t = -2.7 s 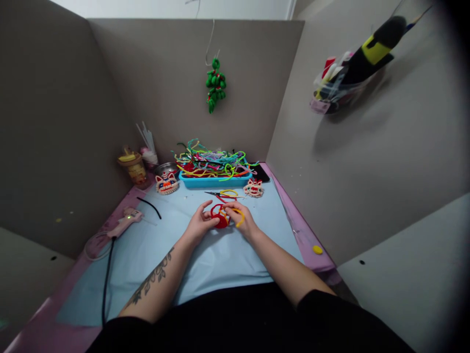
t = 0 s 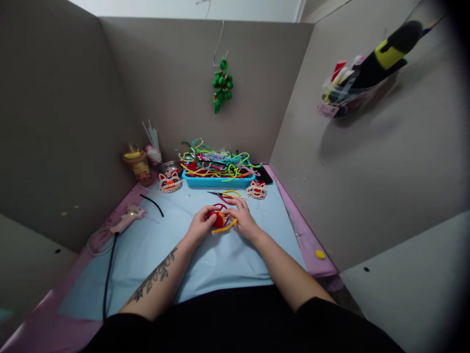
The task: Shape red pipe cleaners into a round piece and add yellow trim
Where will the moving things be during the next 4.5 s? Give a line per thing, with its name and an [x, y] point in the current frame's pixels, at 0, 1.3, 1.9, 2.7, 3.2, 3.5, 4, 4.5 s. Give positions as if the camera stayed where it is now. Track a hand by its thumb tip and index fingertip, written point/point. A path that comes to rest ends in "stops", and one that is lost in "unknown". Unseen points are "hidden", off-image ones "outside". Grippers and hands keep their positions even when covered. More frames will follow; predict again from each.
round red pipe cleaner piece: [219, 217] [218, 209] [219, 209] [220, 215] [219, 219] [221, 219] [223, 212] [213, 206]
yellow pipe cleaner: [229, 225] [240, 209] [242, 208] [235, 209] [232, 210] [234, 210] [240, 209] [228, 207]
left hand: [219, 215]/[217, 211] [221, 214]/[213, 207] [217, 213]/[214, 208] [217, 216]/[218, 218] [215, 216]/[218, 219] [216, 217]/[220, 220] [220, 218]/[221, 211] [214, 208]/[205, 200]
right hand: [228, 214]/[222, 215] [224, 212]/[222, 210] [226, 213]/[223, 211] [223, 217]/[222, 215] [223, 217]/[224, 216] [223, 214]/[228, 212] [229, 209]/[238, 205] [225, 211]/[226, 207]

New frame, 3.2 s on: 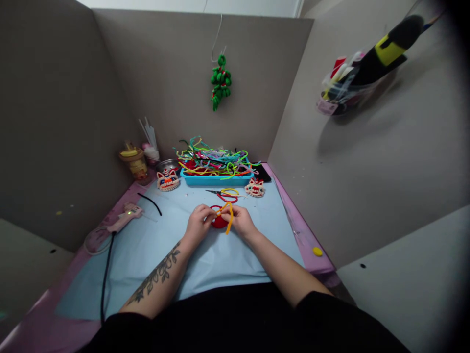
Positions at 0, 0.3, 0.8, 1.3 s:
round red pipe cleaner piece: [218, 218] [220, 217] [222, 211] [212, 204]
left hand: [213, 215]/[217, 217] [215, 215]/[219, 218] [219, 216]/[220, 209] [212, 207]/[203, 198]
right hand: [222, 215]/[223, 215] [222, 213]/[226, 211] [228, 207]/[236, 203] [224, 210]/[225, 206]

